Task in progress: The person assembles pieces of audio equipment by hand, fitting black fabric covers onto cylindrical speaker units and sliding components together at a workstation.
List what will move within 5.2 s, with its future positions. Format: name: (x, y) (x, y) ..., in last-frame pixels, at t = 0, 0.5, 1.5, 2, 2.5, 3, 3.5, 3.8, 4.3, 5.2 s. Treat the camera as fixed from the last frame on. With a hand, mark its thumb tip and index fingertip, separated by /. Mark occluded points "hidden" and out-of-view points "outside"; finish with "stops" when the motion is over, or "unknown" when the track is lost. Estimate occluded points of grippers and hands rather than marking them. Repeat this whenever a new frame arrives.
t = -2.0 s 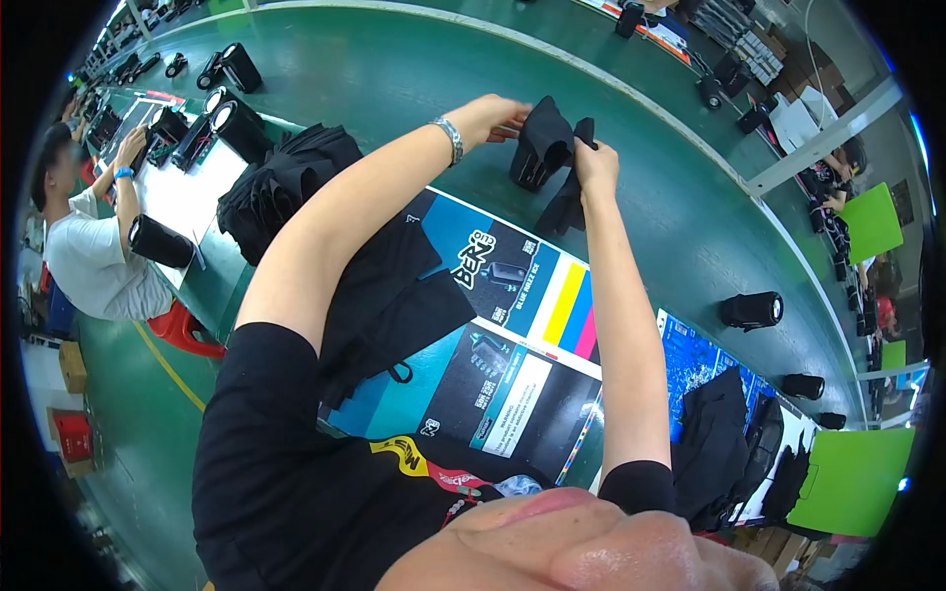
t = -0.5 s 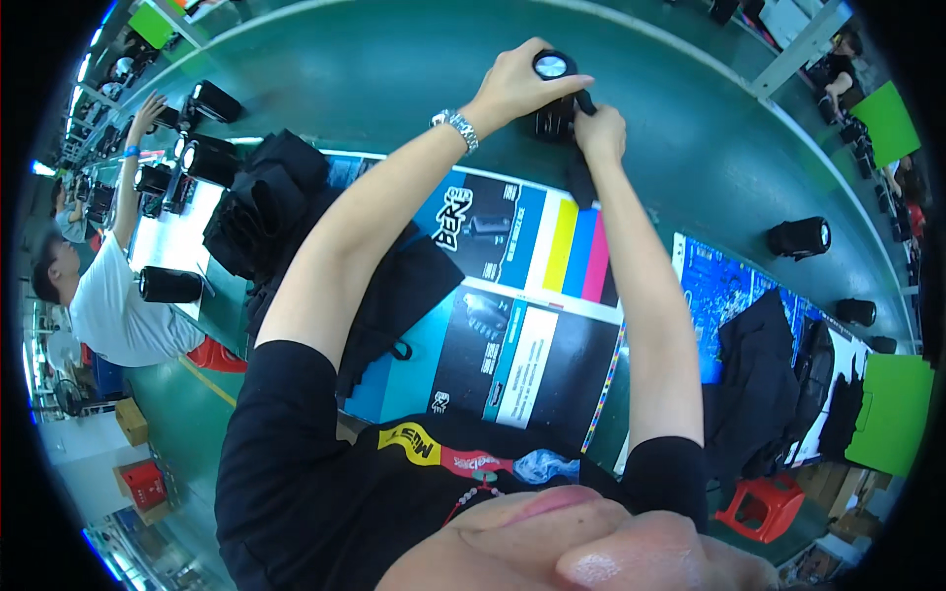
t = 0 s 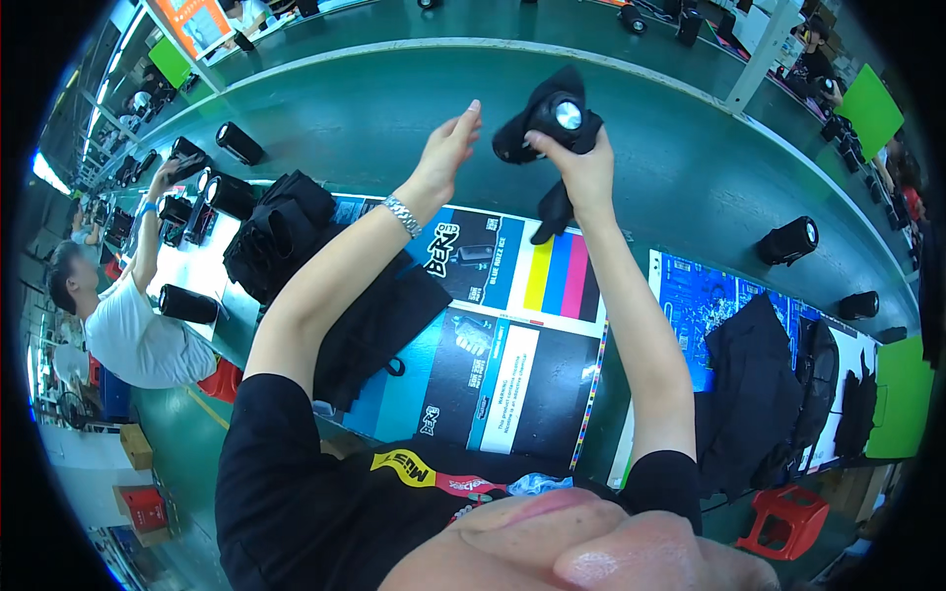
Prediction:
black cylindrical speaker: (550, 126) (550, 159) (584, 167) (604, 183) (620, 185) (599, 248) stops
black cylindrical speaker: (188, 304) (188, 304) (188, 304) (188, 304) (188, 304) (188, 304) (188, 304) (188, 304) (188, 304) (137, 265)
black fabric cover: (535, 121) (550, 156) (589, 154) (604, 189) (615, 190) (598, 250) stops
black fabric cover: (554, 207) (575, 228) (664, 211) (630, 143) (673, 199) (550, 271) (467, 256) (442, 264) (430, 312) (465, 315)
black fabric cover: (551, 216) (572, 240) (660, 233) (661, 222) (661, 212) (547, 305) (497, 353) (479, 344) (480, 370) (495, 363)
left hand: (476, 104)/(484, 113) (558, 114)/(549, 113) (567, 83)/(572, 82) (583, 118)/(617, 146) (586, 134)/(597, 148) (557, 245)/(533, 212) (447, 249)/(447, 230) (427, 247)/(438, 230) (272, 263)/(270, 249) (139, 246)/(117, 233)
right hand: (535, 133)/(563, 118) (544, 155)/(588, 137) (651, 159)/(650, 159) (628, 136)/(617, 138) (688, 169)/(673, 175) (578, 203)/(570, 201) (472, 248)/(463, 249) (452, 250)/(448, 242) (432, 275)/(423, 274) (474, 275)/(473, 278)

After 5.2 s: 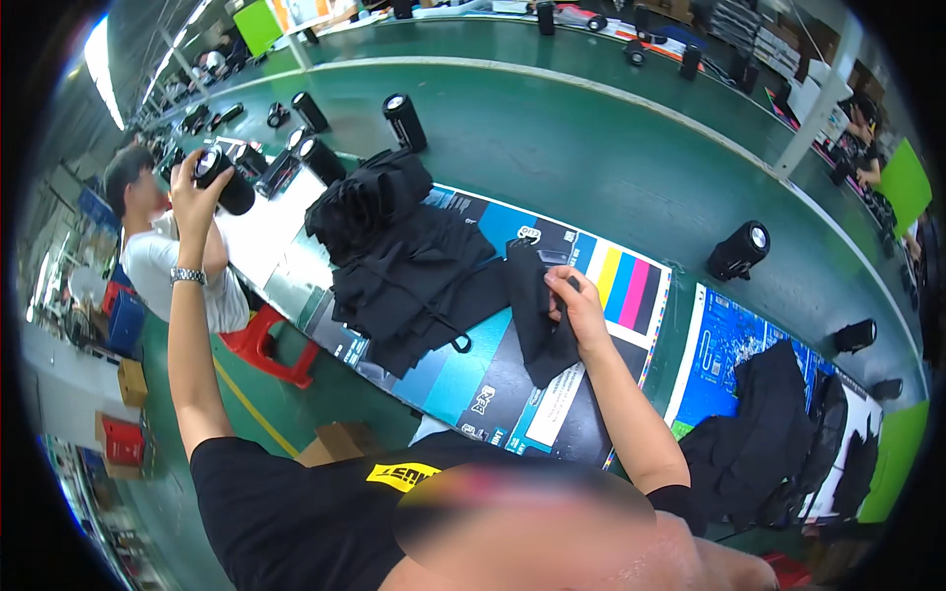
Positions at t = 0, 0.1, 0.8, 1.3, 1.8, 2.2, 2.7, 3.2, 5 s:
black cylindrical speaker: (225, 180) (261, 136) (619, 184) (660, 185) (660, 185) (660, 185) (660, 185) (660, 185) (682, 217)
black fabric cover: (535, 310) (536, 312) (520, 315) (564, 293) (581, 242) (611, 195) (650, 196) (666, 209) (665, 220)
black fabric cover: (553, 359) (554, 359) (544, 363) (576, 351) (606, 321) (619, 272) (649, 258) (665, 278) hidden
left hand: (225, 169)/(204, 149) (265, 121)/(237, 92) (623, 171)/(590, 138) (622, 137)/(583, 121) (577, 212)/(595, 210) (608, 170)/(614, 167) (642, 175)/(648, 182) (686, 180)/(681, 197) (685, 169)/(682, 168)
right hand: (551, 275)/(549, 278) (551, 278)/(550, 280) (539, 282)/(539, 282) (586, 259)/(573, 250) (628, 222)/(627, 220) (653, 194)/(655, 196) (682, 199)/(674, 202) (686, 217)/(683, 225) (665, 204)/(702, 207)

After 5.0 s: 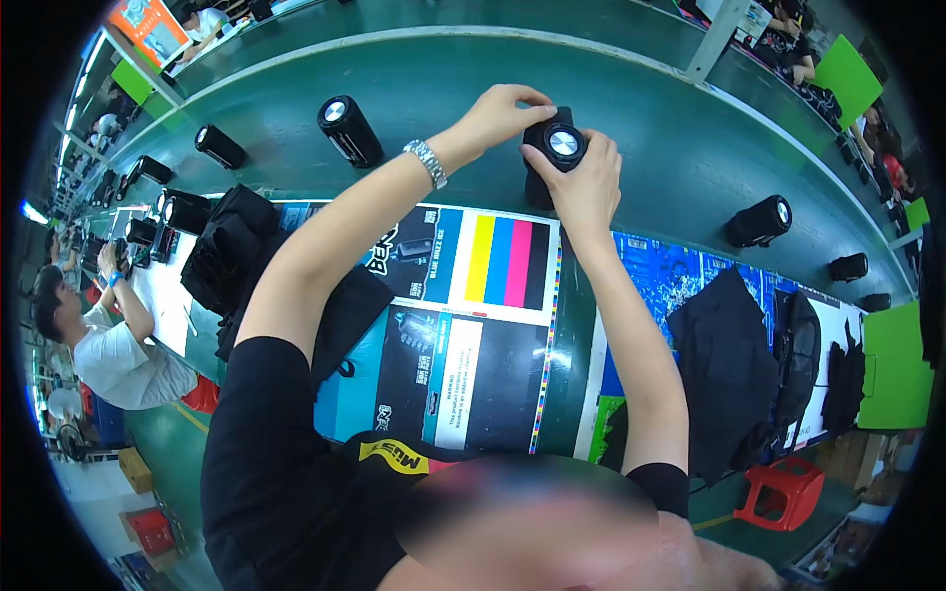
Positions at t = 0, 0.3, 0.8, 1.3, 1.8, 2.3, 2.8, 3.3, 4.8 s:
black cylindrical speaker: (553, 160) (560, 167) (557, 163) (576, 160) (593, 179) (604, 211) stops
black fabric cover: (547, 160) (553, 171) (559, 153) (580, 148) (589, 197) (718, 211) stops
black fabric cover: hidden (596, 247) (599, 218) (665, 228) (677, 215) (689, 202) (518, 180) (491, 259) (518, 117)
left hand: (550, 99)/(549, 97) (576, 121)/(563, 115) (580, 121)/(570, 115) (554, 81)/(561, 79) (567, 121)/(594, 143) (557, 108)/(566, 120) (499, 146)/(510, 138) (467, 221)/(492, 222) (487, 97)/(491, 103)
right hand: (532, 148)/(583, 137) (554, 163)/(594, 147) (554, 138)/(585, 138) (619, 163)/(625, 164) (601, 129)/(592, 147) (739, 151)/(701, 147) (650, 149)/(589, 158) (501, 208)/(507, 203) (545, 102)/(535, 109)

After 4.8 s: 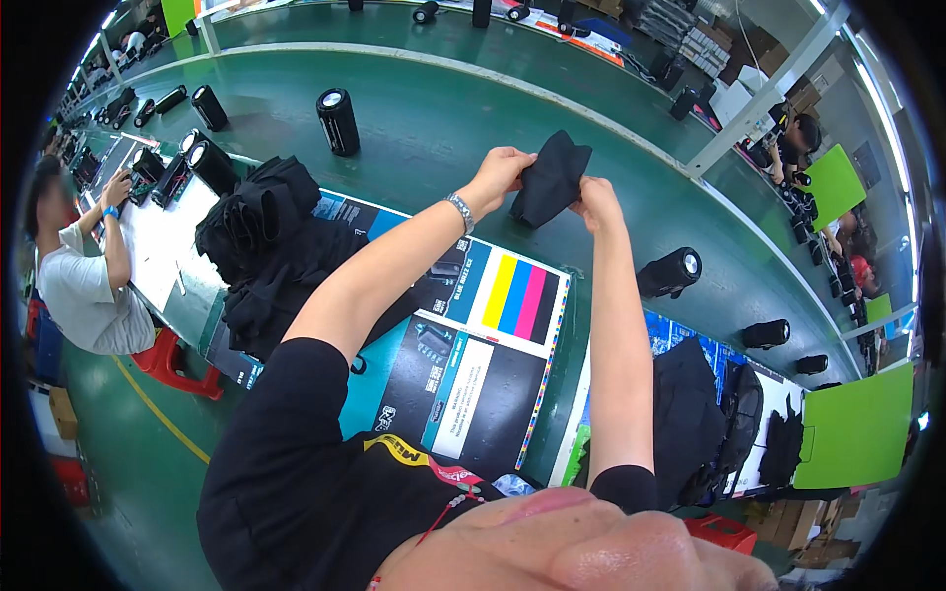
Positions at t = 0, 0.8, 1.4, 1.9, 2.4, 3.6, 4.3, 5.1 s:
black cylindrical speaker: (532, 207) (532, 207) (579, 213) (586, 213) (606, 202) (614, 224) (645, 252) (622, 242)
black fabric cover: (551, 177) (571, 201) (566, 228) (572, 226) (598, 206) (607, 220) (639, 246) (616, 250)
left hand: (533, 153)/(533, 159) (580, 163)/(580, 174) (551, 200)/(553, 197) (552, 190)/(550, 190) (598, 184)/(581, 166) (612, 187)/(601, 179) (632, 231)/(621, 223) (612, 193)/(622, 217)
right hand: (577, 171)/(566, 174) (583, 202)/(580, 211) (584, 223)/(583, 233) (582, 223)/(579, 231) (611, 205)/(598, 212) (581, 218)/(593, 214) (652, 235)/(620, 218) (639, 218)/(625, 220)

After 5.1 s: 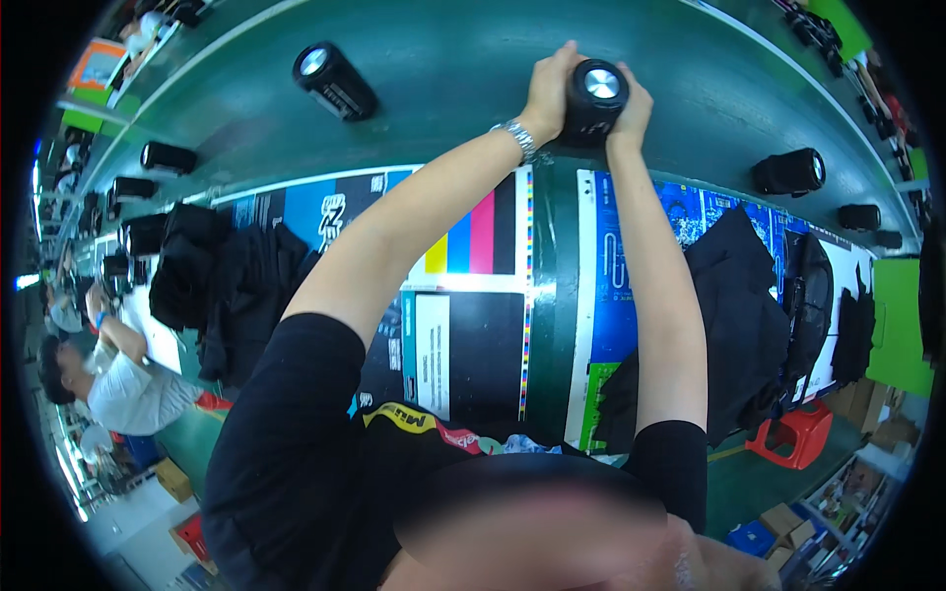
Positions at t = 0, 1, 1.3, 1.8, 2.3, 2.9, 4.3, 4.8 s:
black cylindrical speaker: (594, 102) (657, 158) stops
black cylindrical speaker: (334, 81) (334, 81) (334, 81) (334, 81) (334, 81) (334, 81) (334, 81) (498, 69)
black fabric cover: (591, 115) (648, 174) stops
black fabric cover: hidden (289, 325) (317, 355) (333, 341) (321, 428) (315, 409) (512, 64) (514, 86)
black fabric cover: hidden (350, 252) (394, 262) (479, 301) (461, 369) (521, 301) (560, 141) (569, 159)
left hand: (561, 40)/(591, 67) (322, 280)/(315, 271) (358, 255)/(372, 247) (347, 241)/(380, 225) (355, 320)/(348, 317) (379, 179)/(415, 168) (516, 15)/(524, 26) (530, 48)/(530, 51)
right hand: (620, 62)/(604, 68) (346, 268)/(368, 220) (391, 230)/(395, 206) (507, 229)/(494, 196) (431, 267)/(411, 253) (468, 171)/(463, 166) (553, 52)/(548, 57) (579, 78)/(571, 87)

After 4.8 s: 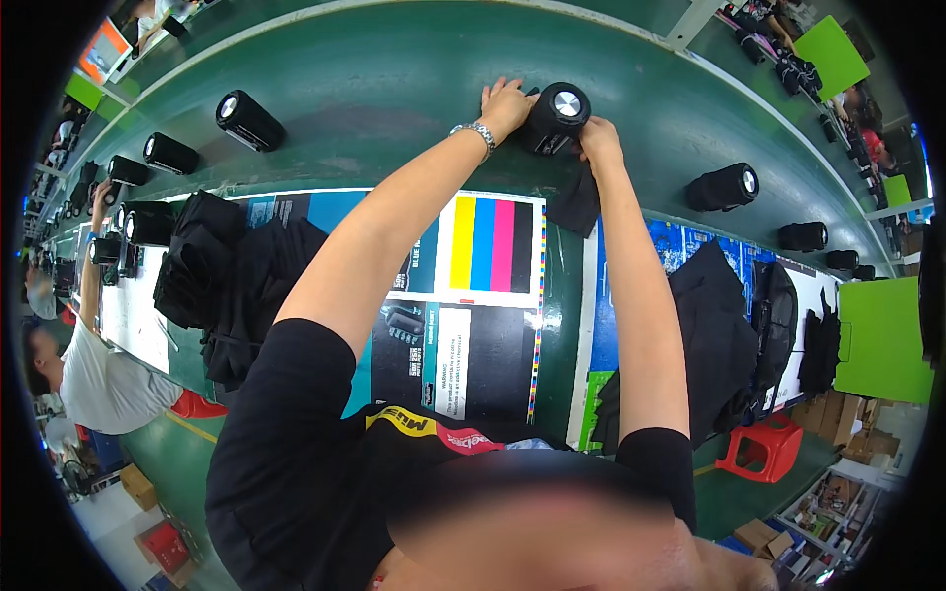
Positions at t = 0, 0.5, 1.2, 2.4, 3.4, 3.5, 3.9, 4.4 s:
black cylindrical speaker: (554, 120) (577, 133) (556, 134) (621, 174) stops
black fabric cover: (548, 133) (575, 151) (556, 118) (619, 165) stops
black fabric cover: (576, 201) (552, 211) (533, 219) (595, 188) (640, 224) (605, 228) (456, 209) (396, 207)
left hand: (553, 98)/(550, 100) (548, 60)/(578, 94) (527, 67)/(533, 59) (565, 42)/(584, 62) (571, 122)/(576, 125) (595, 184)/(597, 176) (451, 214)/(454, 207) (364, 189)/(383, 177)
right hand: (594, 131)/(586, 138) (578, 130)/(579, 134) (523, 114)/(581, 96) (632, 105)/(619, 110) (712, 174)/(685, 162) (678, 155)/(638, 146) (490, 189)/(480, 184) (432, 181)/(424, 181)

